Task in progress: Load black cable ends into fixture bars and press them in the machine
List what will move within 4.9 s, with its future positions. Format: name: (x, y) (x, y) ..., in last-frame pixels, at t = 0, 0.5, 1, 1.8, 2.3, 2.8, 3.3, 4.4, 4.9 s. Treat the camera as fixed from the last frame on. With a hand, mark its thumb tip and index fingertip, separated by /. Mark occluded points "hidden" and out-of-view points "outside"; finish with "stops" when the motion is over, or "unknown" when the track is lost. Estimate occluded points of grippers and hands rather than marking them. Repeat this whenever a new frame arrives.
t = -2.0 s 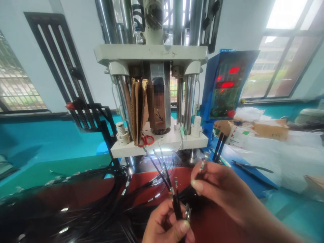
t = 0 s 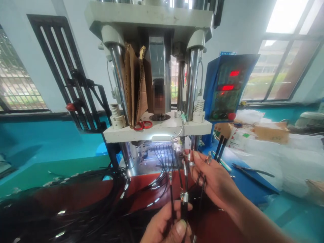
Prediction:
bunch of black cables with metal terminals: (183, 205) (184, 208) (174, 200) (170, 195) (183, 202) (170, 194) (179, 189) (183, 193) (177, 197)
right hand: (195, 155)/(186, 157) (194, 159)/(189, 162) (200, 164)/(200, 173) (199, 176)/(201, 179) (195, 159)/(195, 168) (196, 174)/(194, 179) (183, 169)/(183, 177) (182, 164)/(186, 175) (197, 155)/(194, 165)

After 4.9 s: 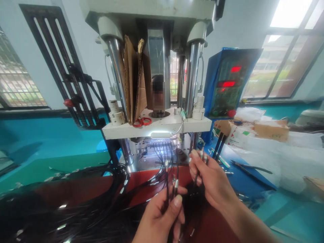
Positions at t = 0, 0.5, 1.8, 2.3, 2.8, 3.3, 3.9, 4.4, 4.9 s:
bunch of black cables with metal terminals: (175, 192) (176, 206) (168, 191) (173, 186) (174, 190) (177, 195) (181, 197) stops
left hand: (181, 198)/(185, 193) (181, 215)/(187, 208) (181, 201)/(181, 192) (179, 185)/(182, 188) (186, 206)/(186, 199) unknown
right hand: (195, 152)/(192, 161) (196, 148)/(189, 150) (193, 153)/(189, 159) (174, 169)/(174, 168) (177, 157)/(176, 164) (170, 165)/(169, 168) (177, 169)/(174, 166) (181, 173)/(177, 170) (186, 168)/(181, 162)

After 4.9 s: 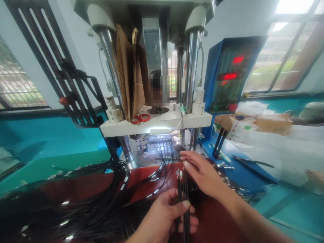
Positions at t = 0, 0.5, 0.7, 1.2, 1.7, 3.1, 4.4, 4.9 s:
bunch of black cables with metal terminals: (183, 194) (184, 202) (183, 189) (185, 192) (186, 198) (189, 202) stops
slotted metal fixture bar: hidden hidden hidden (194, 164) (200, 181) (194, 182) (202, 187) (199, 187)
left hand: (189, 202)/(186, 199) (192, 192)/(191, 185) (189, 191)/(188, 188) (195, 193)/(190, 194) (202, 206)/(195, 205) (204, 213)/(201, 219) (205, 204)/(200, 213) (204, 203)/(200, 213)
right hand: (186, 164)/(180, 158) (177, 175)/(173, 178) (183, 160)/(180, 160) (200, 171)/(195, 167) (208, 185)/(198, 191) (202, 193)/(195, 187) (209, 192)/(199, 190) (207, 193)/(200, 190)

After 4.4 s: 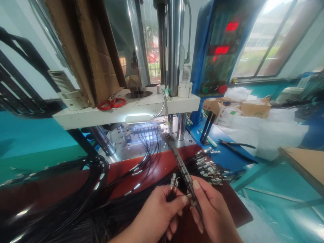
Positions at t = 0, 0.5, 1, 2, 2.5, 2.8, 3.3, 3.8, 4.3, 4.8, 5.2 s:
bunch of black cables with metal terminals: (173, 192) (172, 193) (168, 186) (167, 186) (168, 188) (170, 190) (170, 189) (172, 190) (169, 190) (161, 193) (165, 190)
left hand: (188, 195)/(184, 204) (188, 195)/(183, 205) (180, 188)/(180, 185) (183, 186)/(177, 188) (183, 189)/(179, 195) (186, 191)/(180, 196) (186, 190)/(181, 191) (186, 190)/(181, 197) (187, 191)/(182, 196) (169, 175)/(174, 179) (179, 184)/(179, 191)

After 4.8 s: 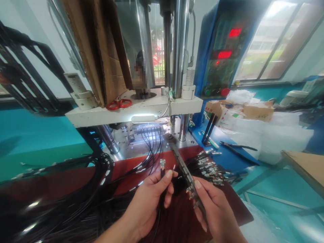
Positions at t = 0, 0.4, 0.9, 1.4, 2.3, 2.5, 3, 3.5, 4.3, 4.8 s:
bunch of black cables with metal terminals: (164, 189) (168, 187) (170, 187) (168, 187) (168, 187) (168, 187) (169, 188) (167, 189) (166, 189) (165, 191)
slotted metal fixture bar: (188, 177) (187, 177) (185, 178) (185, 177) (185, 177) (185, 177) (184, 179) (187, 179) (184, 181) (182, 183)
left hand: (172, 172)/(177, 177) (182, 181)/(181, 189) (184, 183)/(182, 191) (180, 179)/(180, 185) (177, 174)/(172, 182) (176, 174)/(173, 183) (176, 175)/(173, 183) (170, 168)/(169, 175) (173, 171)/(170, 180) (173, 171)/(169, 181)
right hand: (195, 181)/(185, 179) (195, 181)/(184, 180) (193, 183)/(184, 180) (194, 183)/(184, 180) (194, 182)/(184, 180) (194, 183)/(184, 180) (193, 185)/(183, 181) (195, 182)/(185, 180) (193, 185)/(183, 182) (191, 187)/(182, 183)

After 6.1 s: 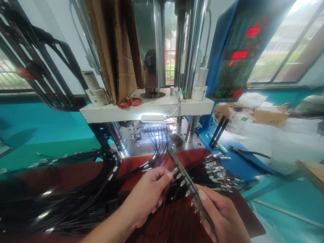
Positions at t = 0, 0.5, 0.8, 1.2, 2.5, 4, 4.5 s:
bunch of black cables with metal terminals: (171, 190) (171, 191) (171, 191) (172, 192) (165, 179) (173, 163) (173, 163)
slotted metal fixture bar: (190, 185) (189, 185) (189, 186) (187, 186) (182, 165) (182, 158) (182, 158)
left hand: (175, 172)/(170, 185) (175, 172)/(170, 184) (176, 170)/(174, 181) (176, 169)/(175, 180) (165, 142)/(167, 146) (160, 140)/(160, 141) (166, 155)/(167, 157)
right hand: (200, 191)/(188, 186) (199, 192)/(187, 186) (199, 192)/(187, 186) (198, 194)/(186, 187) (192, 174)/(194, 182) unknown

